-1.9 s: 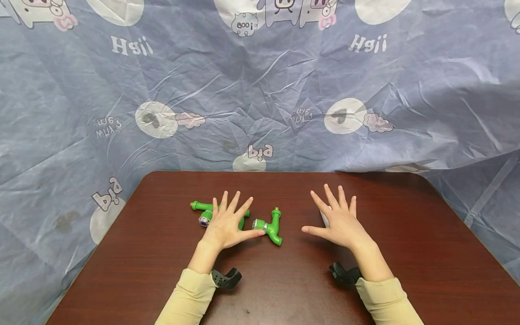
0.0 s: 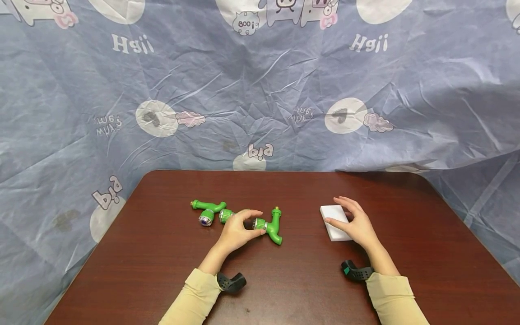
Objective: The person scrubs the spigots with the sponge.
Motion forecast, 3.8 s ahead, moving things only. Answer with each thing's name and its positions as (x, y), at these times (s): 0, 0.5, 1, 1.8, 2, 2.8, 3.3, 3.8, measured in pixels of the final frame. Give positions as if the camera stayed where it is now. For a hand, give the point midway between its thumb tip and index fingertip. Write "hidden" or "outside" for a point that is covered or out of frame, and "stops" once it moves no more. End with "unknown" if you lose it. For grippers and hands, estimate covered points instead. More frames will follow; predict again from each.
green spigot: (271, 227) (271, 227) (272, 227) (270, 226) (269, 220) (277, 216) (277, 217) (283, 196)
white sponge: (336, 222) (335, 221) (336, 220) (337, 214) (336, 213) (316, 207) (302, 211) (290, 217)
right hand: (337, 209) (336, 215) (339, 214) (341, 211) (340, 208) (322, 209) (309, 214) (298, 223)

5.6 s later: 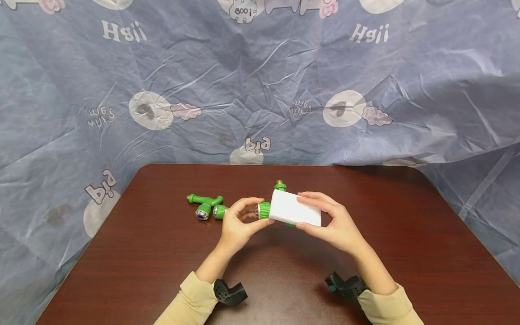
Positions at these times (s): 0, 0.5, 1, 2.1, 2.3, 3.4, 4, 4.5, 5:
green spigot: (267, 210) (277, 208) (279, 208) (273, 221) (276, 215) (273, 218) (274, 211) stops
white sponge: (295, 209) (315, 199) (315, 201) (290, 208) (307, 192) (297, 204) (309, 195) (300, 204) (301, 203)
left hand: (272, 211) (272, 210) (273, 213) (278, 219) (280, 220) (279, 218) stops
right hand: (305, 213) (324, 201) (322, 202) (300, 213) (315, 200) (309, 209) (318, 201) (310, 211) (311, 209)

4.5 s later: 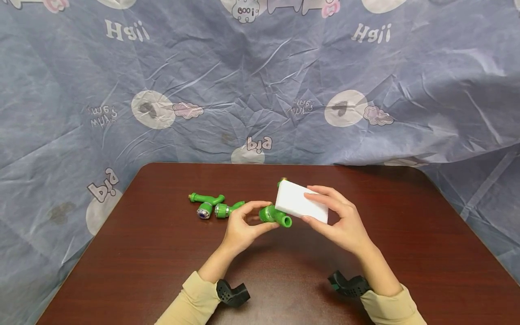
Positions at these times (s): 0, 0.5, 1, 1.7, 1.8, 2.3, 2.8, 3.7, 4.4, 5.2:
green spigot: (275, 214) (277, 212) (277, 210) (272, 210) (272, 210) (276, 212) (277, 216) (270, 213) (264, 220) (267, 212)
white sponge: (301, 202) (302, 202) (302, 201) (293, 201) (292, 201) (303, 193) (298, 197) (298, 196) (285, 208) (292, 203)
right hand: (312, 209) (312, 208) (311, 206) (304, 209) (302, 210) (312, 202) (308, 205) (310, 205) (298, 216) (303, 212)

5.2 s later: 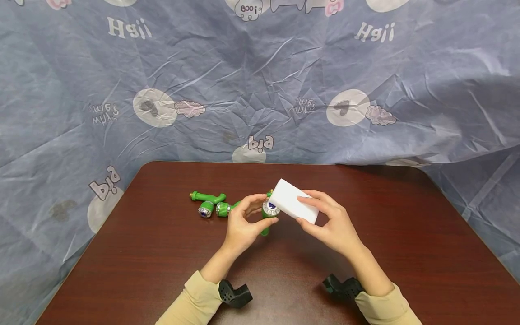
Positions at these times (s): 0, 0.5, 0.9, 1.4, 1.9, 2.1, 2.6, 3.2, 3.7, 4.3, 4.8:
white sponge: (294, 202) (300, 203) (299, 206) (302, 203) (294, 207) (294, 210) (308, 199) (296, 202) (299, 202) (288, 209) (313, 190)
right hand: (305, 212) (311, 210) (310, 212) (312, 210) (305, 216) (306, 218) (319, 208) (308, 211) (311, 211) (300, 217) (323, 199)

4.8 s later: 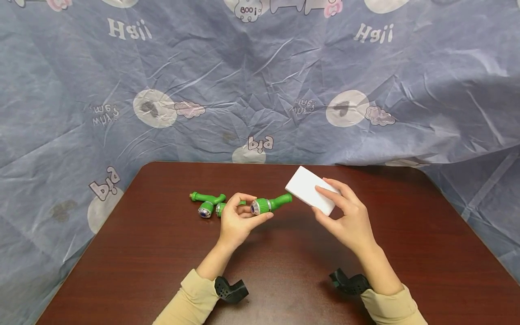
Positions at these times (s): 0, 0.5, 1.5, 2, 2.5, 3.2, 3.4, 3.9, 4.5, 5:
green spigot: (272, 204) (272, 203) (275, 202) (278, 201) (278, 201) (289, 188) (282, 211) (273, 211) (273, 202) (274, 194)
white sponge: (312, 190) (312, 196) (313, 194) (314, 193) (307, 194) (288, 205) (295, 199) (294, 202) (299, 199) (305, 195)
right hand: (322, 199) (323, 202) (324, 201) (325, 199) (319, 204) (298, 215) (305, 208) (306, 211) (311, 208) (317, 206)

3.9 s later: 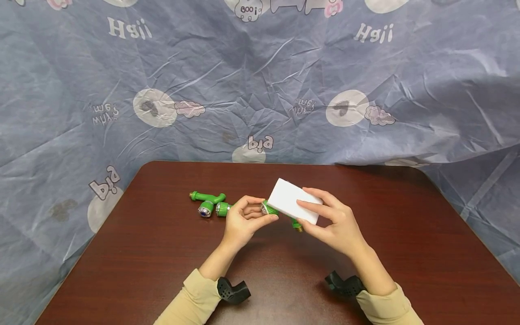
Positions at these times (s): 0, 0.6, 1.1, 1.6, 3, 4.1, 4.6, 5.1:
green spigot: (273, 210) (274, 201) (274, 194) (273, 192) (274, 196) (275, 205) (275, 210) (276, 215)
white sponge: (294, 201) (299, 198) (306, 194) (303, 200) (301, 205) (315, 189) stops
left hand: (275, 211) (272, 208) (267, 203) (266, 204) (269, 206) (269, 206) (271, 209) (272, 212)
right hand: (306, 210) (311, 207) (317, 205) (316, 211) (313, 215) (329, 200) stops

